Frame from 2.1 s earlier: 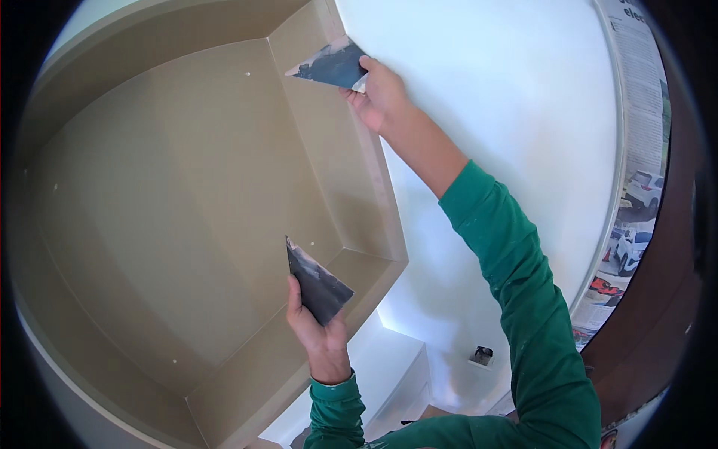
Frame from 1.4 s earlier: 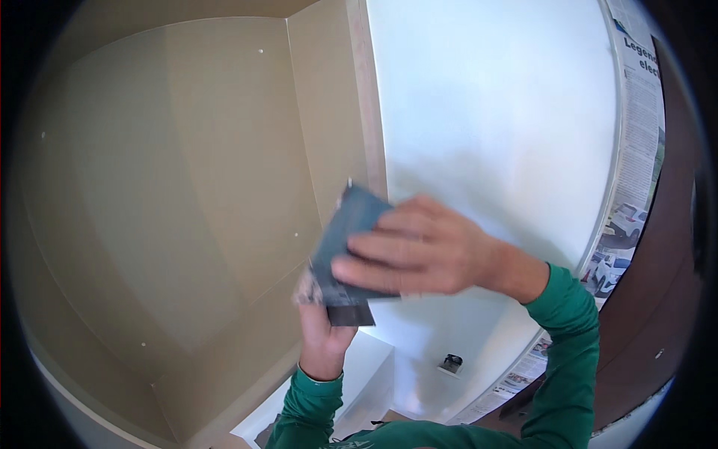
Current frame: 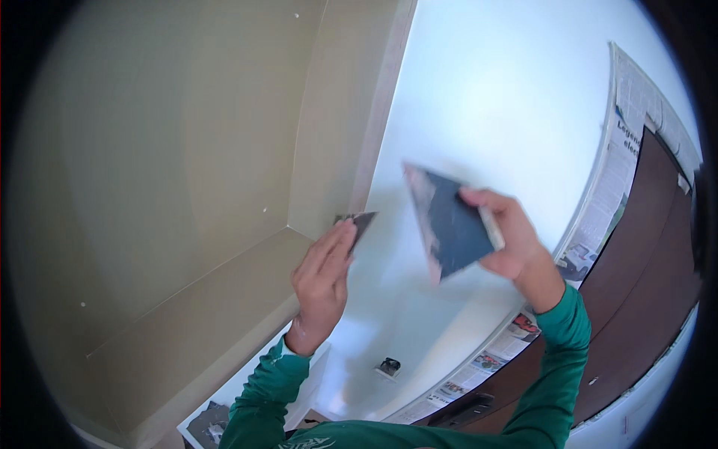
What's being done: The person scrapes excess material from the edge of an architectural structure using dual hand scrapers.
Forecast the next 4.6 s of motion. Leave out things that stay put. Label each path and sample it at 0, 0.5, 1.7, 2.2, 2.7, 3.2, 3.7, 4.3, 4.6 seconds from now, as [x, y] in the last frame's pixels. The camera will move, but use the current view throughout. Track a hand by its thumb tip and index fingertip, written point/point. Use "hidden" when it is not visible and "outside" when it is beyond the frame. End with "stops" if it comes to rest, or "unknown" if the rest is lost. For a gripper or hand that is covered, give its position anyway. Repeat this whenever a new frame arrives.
metal scraper with taped grip: [451, 222] outside [417, 9] [414, 7] [411, 28] [413, 30] [413, 2] [427, 19] [420, 5]
plain blue steel scraper: [357, 227] [298, 257] [300, 259] stops
left hand: [343, 253]/[348, 227] [271, 263]/[281, 251] [272, 266]/[282, 253] [270, 266]/[282, 255] [271, 271]/[276, 256] [272, 265]/[283, 252] stops
right hand: [469, 184]/[452, 191] outside [437, 14]/[425, 9] [431, 8]/[422, 4] [428, 34]/[417, 26] [434, 31]/[417, 25] [436, 1]/outside [434, 28]/[426, 22] [438, 11]/[423, 6]

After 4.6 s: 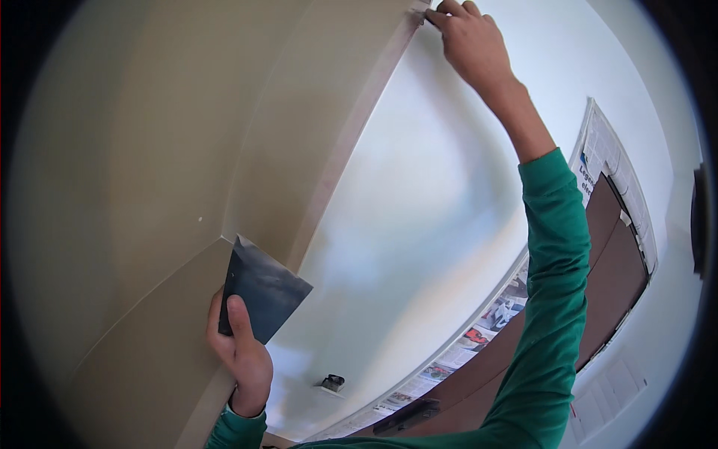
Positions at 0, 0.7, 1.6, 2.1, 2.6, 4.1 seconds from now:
metal scraper with taped grip: [433, 18] [426, 44] [410, 24] [379, 141] [425, 98] [441, 34]
plain blue steel scraper: [261, 290] [258, 289] [249, 292] [274, 306] [248, 333] [254, 312]
left hand: [229, 300]/[229, 279] [229, 297]/[225, 276] [217, 303]/[216, 284] [232, 292]/[252, 273] [200, 302]/[225, 275] [201, 300]/[218, 273]
right hand: [451, 30]/[434, 19] [442, 58]/[433, 47] [435, 31]/[422, 26] [405, 179]/[365, 166] [447, 136]/[422, 103] [443, 42]/[438, 31]

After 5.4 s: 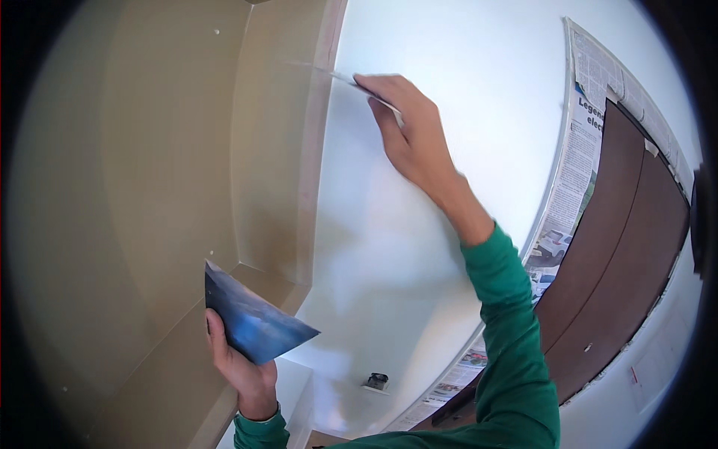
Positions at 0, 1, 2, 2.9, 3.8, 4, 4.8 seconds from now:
metal scraper with taped grip: [361, 89] [386, 279] [389, 319] [309, 217] [305, 115] [305, 115] [309, 69]
plain blue steel scraper: [250, 319] [296, 297] [294, 295] [184, 359] stops
left hand: [203, 314]/[217, 291] [256, 282]/[258, 267] [255, 269]/[280, 264] [146, 353]/[156, 327] [145, 352]/[153, 328] [148, 352]/[154, 329] [151, 356]/[155, 331]
right hand: [373, 100]/[362, 81] [381, 315]/[366, 298] [401, 312]/[399, 334] [336, 223]/[324, 227] [326, 120]/[321, 129] [327, 119]/[323, 128] [330, 80]/[322, 87]

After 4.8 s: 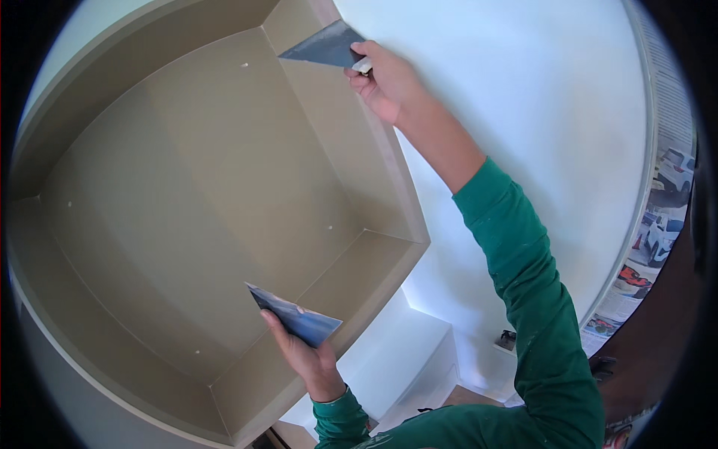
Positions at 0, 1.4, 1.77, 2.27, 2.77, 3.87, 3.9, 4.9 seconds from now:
metal scraper with taped grip: [331, 48] outside [260, 184] [339, 264] outside [337, 27] [339, 32] [376, 236]
plain blue steel scraper: [294, 318] [298, 316] [308, 316] [321, 320] [305, 314] [313, 316] [314, 317] [347, 308]
left hand: [263, 316]/[271, 298] [264, 313]/[277, 299] [276, 303]/[290, 291] [285, 302]/[302, 284] [271, 312]/[285, 293] [275, 316]/[293, 299] [275, 318]/[292, 301] [312, 286]/[331, 269]
right hand: [356, 46]/[356, 55] outside [315, 187]/[289, 162] [378, 285]/[335, 293] outside [351, 13]/[341, 16] [356, 19]/[344, 21] [408, 248]/[377, 260]

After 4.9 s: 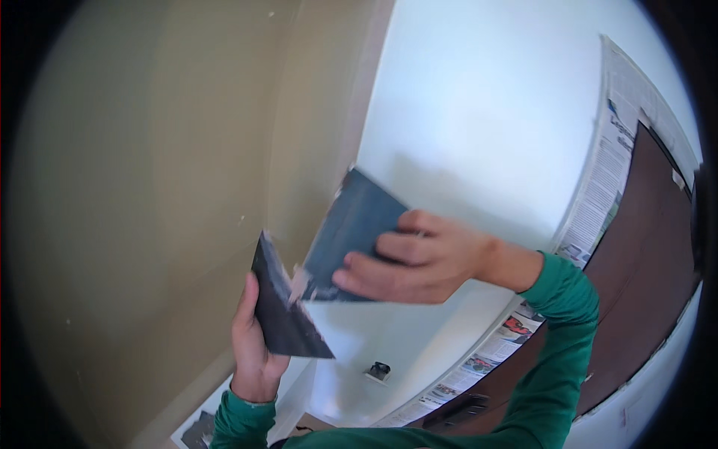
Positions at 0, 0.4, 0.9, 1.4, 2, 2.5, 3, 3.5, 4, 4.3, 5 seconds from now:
metal scraper with taped grip: [357, 240] [371, 217] [372, 253] [410, 214] [401, 82] [403, 47] [400, 54] [393, 43] [387, 73] [403, 62] [397, 72]
plain blue steel scraper: [283, 308] [300, 285] [337, 282] [325, 283] [278, 278] [277, 281] [274, 286] [273, 285] [271, 283] [271, 281] [266, 285]
left hand: [248, 274]/[272, 261] [258, 262]/[281, 252] [294, 251]/[322, 240] [288, 261]/[311, 250] [240, 261]/[258, 250] [239, 271]/[253, 259] [234, 276]/[251, 264] [233, 275]/[250, 262] [232, 272]/[245, 258] [232, 270]/[245, 257] [225, 274]/[245, 263]
right hand: [382, 259]/[354, 263] [403, 238]/[367, 233] [406, 270]/[372, 270] [437, 247]/[406, 231] [450, 104]/[412, 84] [427, 61]/[401, 46] [419, 72]/[398, 58] [415, 52]/[400, 46] [407, 79]/[391, 72] [420, 76]/[400, 64] [407, 90]/[390, 79]

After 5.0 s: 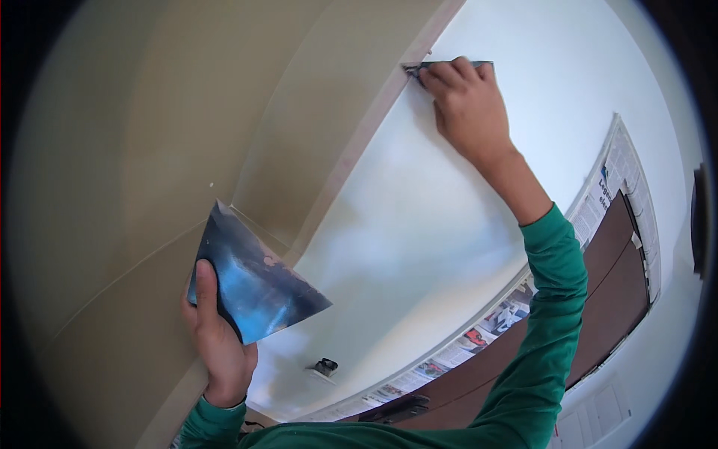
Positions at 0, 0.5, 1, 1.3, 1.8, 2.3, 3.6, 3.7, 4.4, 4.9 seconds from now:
metal scraper with taped grip: [440, 72] [450, 75] [349, 293] [383, 210] [364, 140] [356, 112] [375, 18] [386, 7] [400, 229] [327, 373]
plain blue steel scraper: [247, 281] [247, 278] [272, 291] [246, 328] [200, 284] [210, 288] [205, 283] [204, 280] [227, 295] [272, 408]
left hand: [195, 263]/[217, 246] [194, 259]/[214, 243] [241, 263]/[270, 250] [202, 275]/[234, 277] [159, 267]/[177, 242] [174, 269]/[190, 245] [173, 267]/[189, 247] [171, 262]/[187, 244] [195, 269]/[213, 250] [249, 390]/[256, 370]
right hand: [443, 93]/[429, 76] [438, 102]/[428, 83] [361, 314]/[343, 322] [381, 254]/[369, 241] [398, 143]/[385, 132] [385, 122]/[376, 115] [399, 36]/[390, 34] [410, 26]/[401, 23] [404, 260]/[417, 239] [334, 391]/[336, 394]

